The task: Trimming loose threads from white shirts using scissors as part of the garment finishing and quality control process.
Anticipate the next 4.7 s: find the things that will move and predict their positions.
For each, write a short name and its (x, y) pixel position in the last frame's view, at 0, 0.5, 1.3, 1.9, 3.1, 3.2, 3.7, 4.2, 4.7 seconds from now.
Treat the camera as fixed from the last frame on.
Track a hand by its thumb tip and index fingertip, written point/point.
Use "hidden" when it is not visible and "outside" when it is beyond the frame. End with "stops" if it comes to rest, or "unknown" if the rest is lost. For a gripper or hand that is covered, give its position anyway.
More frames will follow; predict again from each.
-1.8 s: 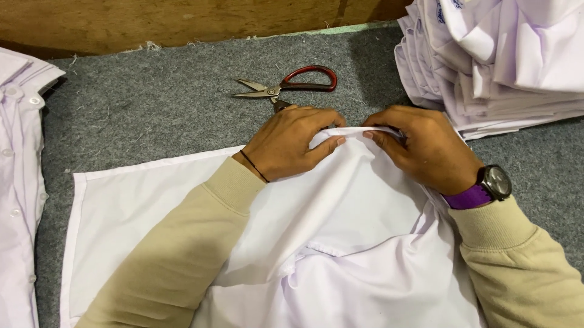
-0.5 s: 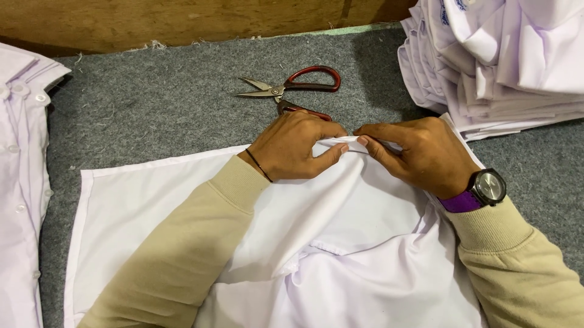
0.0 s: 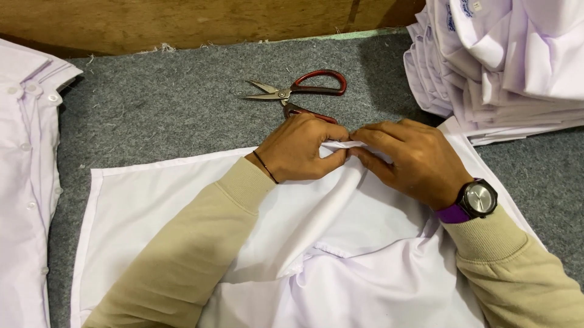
left hand: (344, 152)/(333, 154) (344, 154)/(348, 150) (349, 141)/(355, 143) (348, 144)/(355, 139) (345, 142)/(354, 139) (346, 142)/(355, 140) (350, 141)/(354, 136) (354, 147)/(360, 135) (353, 148)/(360, 137)
right hand: (354, 151)/(356, 135) (359, 145)/(355, 138) (381, 135)/(377, 136) (373, 143)/(369, 127) (383, 142)/(380, 142) (385, 145)/(377, 139) (374, 143)/(368, 125) (375, 144)/(370, 132) (370, 149)/(369, 138)

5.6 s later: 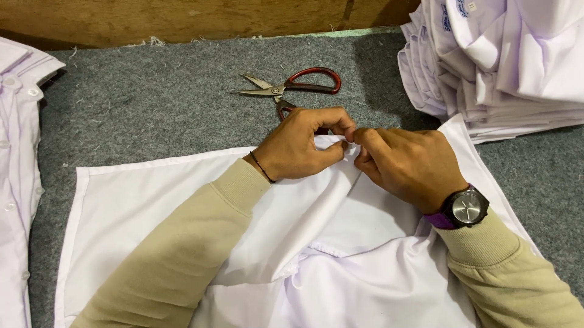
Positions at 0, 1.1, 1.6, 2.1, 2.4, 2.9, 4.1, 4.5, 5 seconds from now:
white shirt: (294, 239) (295, 237) (295, 237) (297, 239) (298, 239) (301, 245) (239, 267) (236, 265) (233, 261)
left hand: (345, 144)/(353, 140) (347, 148)/(353, 135) (348, 145)/(353, 136) (350, 146)/(354, 136) (350, 141)/(356, 129) (333, 152)/(343, 138) (239, 221)/(245, 190) (252, 207)/(258, 177) (249, 209)/(253, 188)
right hand: (362, 142)/(371, 150) (373, 145)/(368, 136) (371, 139)/(374, 138) (371, 139)/(380, 150) (376, 137)/(381, 145) (375, 159)/(368, 140) (283, 205)/(271, 193) (278, 197)/(274, 185) (275, 201)/(267, 185)

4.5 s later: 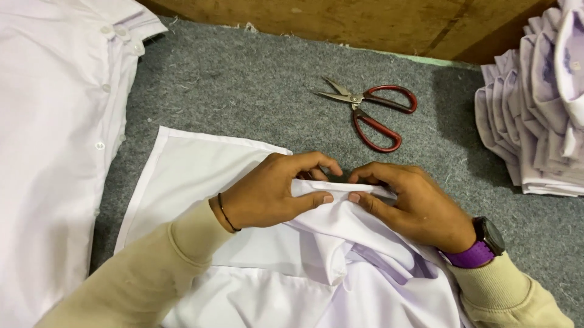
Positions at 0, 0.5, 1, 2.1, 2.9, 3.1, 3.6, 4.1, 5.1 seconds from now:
left hand: (329, 201)/(341, 175) (328, 202)/(334, 184) (333, 206)/(336, 186) (328, 197)/(331, 186) (331, 197)/(328, 191) (329, 197)/(331, 188) (329, 198)/(335, 182) (324, 197)/(327, 192) (299, 180)/(301, 179)
right hand: (353, 198)/(347, 186) (353, 200)/(343, 185) (351, 204)/(354, 186) (347, 206)/(357, 201) (365, 199)/(359, 193) (370, 207)/(359, 193) (362, 205)/(359, 191) (356, 204)/(355, 195) (382, 191)/(386, 178)

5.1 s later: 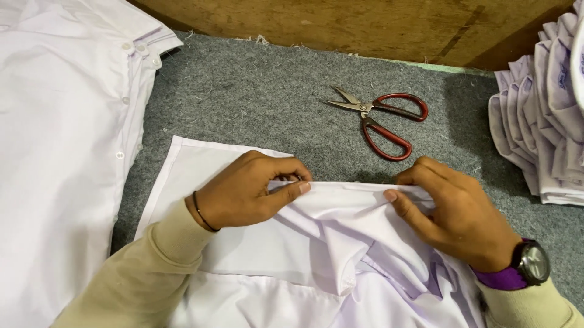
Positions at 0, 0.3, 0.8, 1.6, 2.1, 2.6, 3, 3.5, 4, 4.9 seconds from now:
red-handled scissors: (374, 111) (374, 111) (374, 111) (374, 111) (367, 109) (369, 99) (356, 112) (339, 163) (335, 158) (334, 155)
white shirt: (315, 251) (318, 247) (325, 237) (327, 243) (321, 247) (316, 252) (307, 250) (303, 240) stops
left hand: (308, 187)/(309, 187) (295, 181)/(296, 160) (259, 151)/(254, 141) (208, 144)/(214, 139) (289, 163)/(292, 160) (281, 149)/(285, 154) (287, 148)/(283, 154) (278, 145)/(280, 150) (281, 149)/(287, 148) (288, 159)/(291, 149)
right hand: (392, 199)/(396, 186) (418, 183)/(429, 177) (459, 162)/(468, 159) (468, 174)/(467, 164) (386, 126)/(377, 95) (383, 102)/(379, 94) (371, 109)/(357, 104) (356, 189)/(346, 156) (350, 183)/(347, 153) (353, 176)/(349, 149)

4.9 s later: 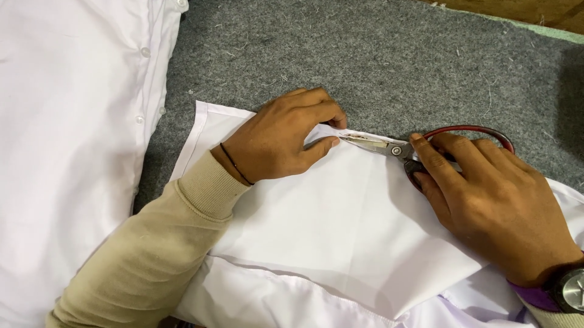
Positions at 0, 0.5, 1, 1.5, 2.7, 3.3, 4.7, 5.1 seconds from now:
red-handled scissors: (410, 153) (408, 154) (409, 152) (411, 151) (400, 159) stops
left hand: (336, 142)/(340, 130) (332, 144)/(340, 126) (333, 143)/(339, 126) (332, 145)/(336, 129) (339, 128)/(342, 131) (341, 122)/(338, 131) (343, 133)/(342, 134) (333, 119)/(334, 129)
right hand: (418, 174)/(418, 139) (415, 176)/(416, 137) (415, 175)/(416, 135) (416, 176)/(416, 133) (418, 186)/(414, 149) (418, 186)/(410, 147) (412, 186)/(408, 147) (412, 185)/(408, 146)

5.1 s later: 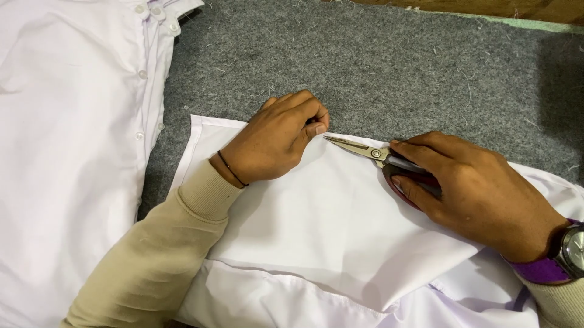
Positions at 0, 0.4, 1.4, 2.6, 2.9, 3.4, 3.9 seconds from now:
red-handled scissors: (388, 158) (388, 156) (370, 154) stops
left hand: (317, 123)/(319, 133) (314, 118)/(316, 132) (305, 128)/(315, 136) (308, 125)/(315, 131) (302, 125)/(311, 132) stops
right hand: (397, 181)/(391, 144) (399, 182)/(391, 145) (377, 179)/(372, 144) (377, 176)/(370, 140) (378, 175)/(372, 140) (374, 173)/(371, 145) (374, 173)/(371, 146)

